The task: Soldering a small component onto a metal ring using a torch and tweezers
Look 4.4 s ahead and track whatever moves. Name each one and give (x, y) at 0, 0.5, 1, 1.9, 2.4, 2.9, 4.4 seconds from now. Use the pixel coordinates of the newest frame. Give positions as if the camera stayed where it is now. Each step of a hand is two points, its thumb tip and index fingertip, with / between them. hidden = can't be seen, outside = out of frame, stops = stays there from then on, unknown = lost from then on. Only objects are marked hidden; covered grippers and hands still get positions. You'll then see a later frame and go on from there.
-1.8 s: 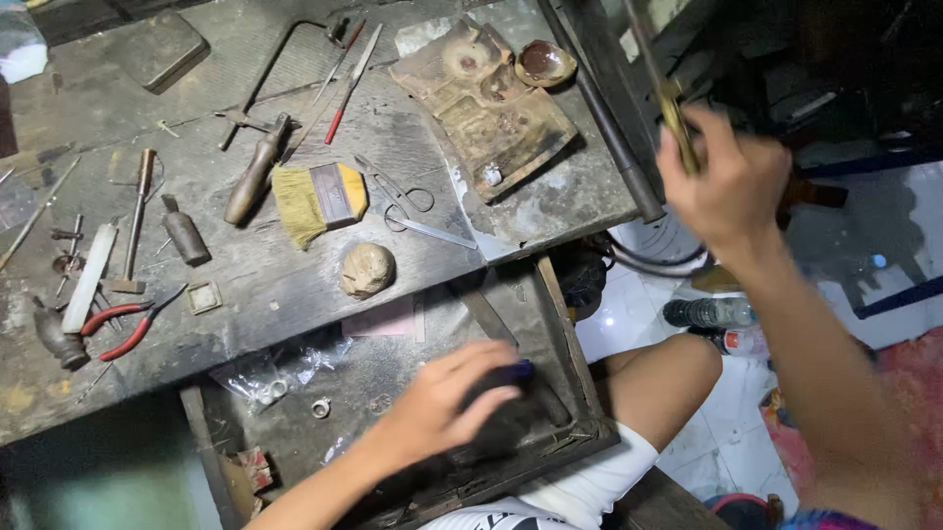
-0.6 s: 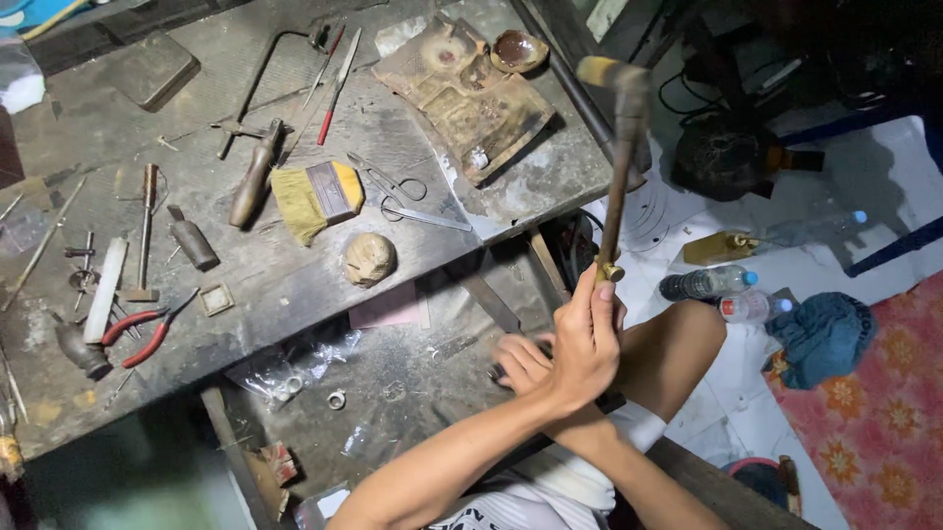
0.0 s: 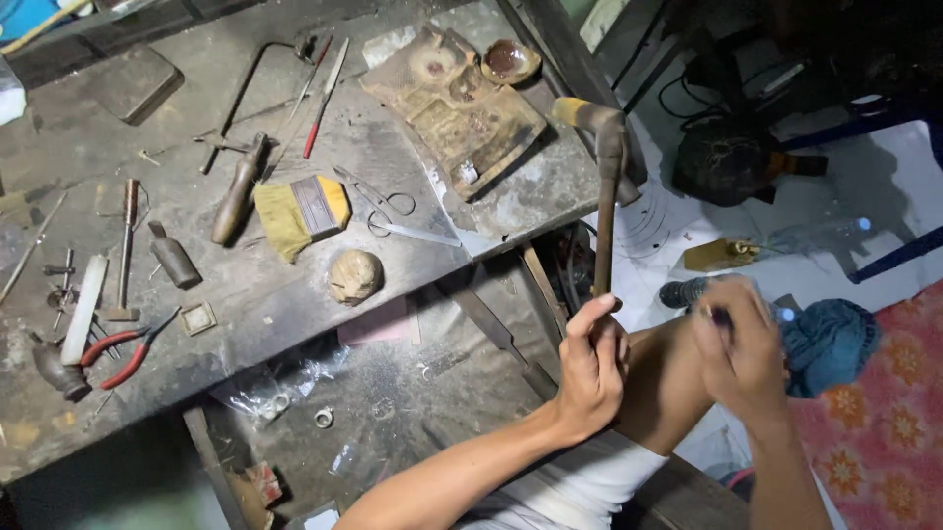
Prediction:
brass gas torch: (604, 243) (598, 265) (598, 267) (548, 265) (558, 258) (565, 253) (573, 251)
blue lighter: (718, 315) (578, 189) (559, 196) (527, 317) stops
left hand: (608, 330)/(607, 302) (607, 347)/(604, 323) (610, 350)/(604, 331) (582, 340)/(569, 319) (600, 380)/(574, 320) (426, 371)/(432, 338) (417, 389)/(390, 384)
right hand: (705, 313)/(700, 314) (563, 187)/(582, 171) (533, 201)/(546, 172) (591, 298)/(573, 292) (582, 313)/(588, 296) (603, 305)/(611, 292) (607, 299)/(613, 288)

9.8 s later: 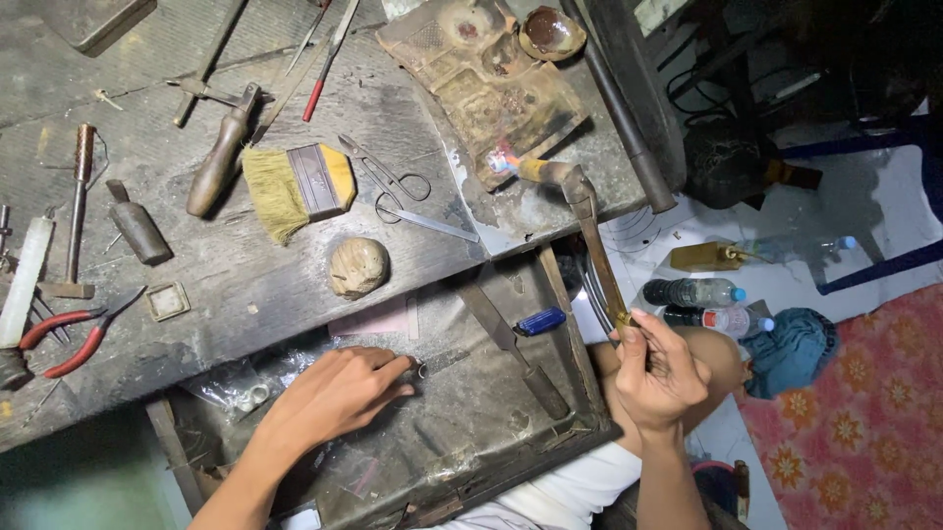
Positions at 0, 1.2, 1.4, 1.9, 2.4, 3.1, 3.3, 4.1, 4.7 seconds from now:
right hand: (635, 325)/(643, 315) (631, 326)/(641, 315) (630, 328)/(639, 316) (617, 329)/(623, 319) (616, 326)/(625, 314) (621, 326)/(630, 316) stops

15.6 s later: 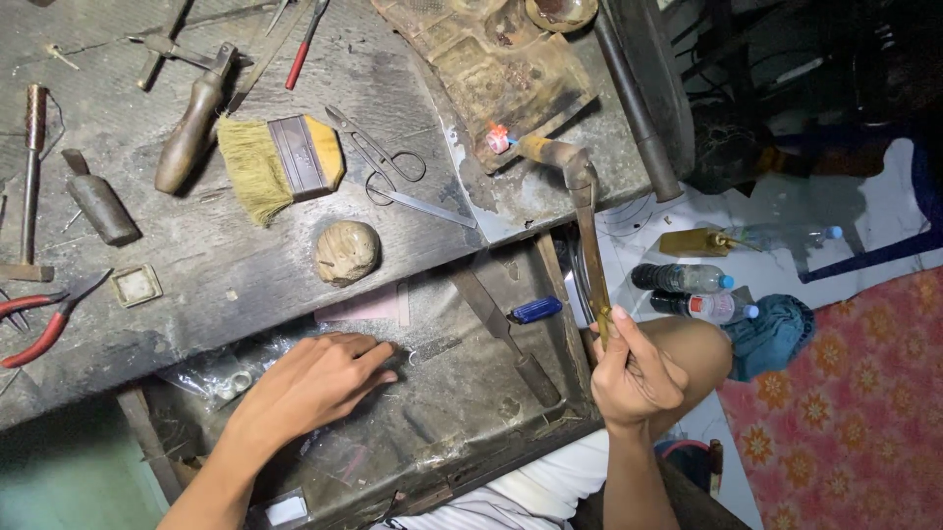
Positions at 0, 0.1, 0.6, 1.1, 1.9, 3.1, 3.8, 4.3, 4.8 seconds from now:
brass gas torch: (591, 256) (590, 255) (594, 255) (592, 245) (589, 239) outside stops
steel tweezers: (433, 209) (433, 209) (433, 209) (433, 209) (433, 209) (433, 209) (563, 174) (539, 175) (524, 175)
right hand: (619, 318)/(620, 312) (620, 316)/(620, 312) (620, 316)/(622, 314) (624, 306)/(628, 302) (624, 302)/(630, 295) (422, 223)/(426, 186) (565, 180)/(575, 179) (536, 182)/(546, 175) (535, 180)/(538, 187)

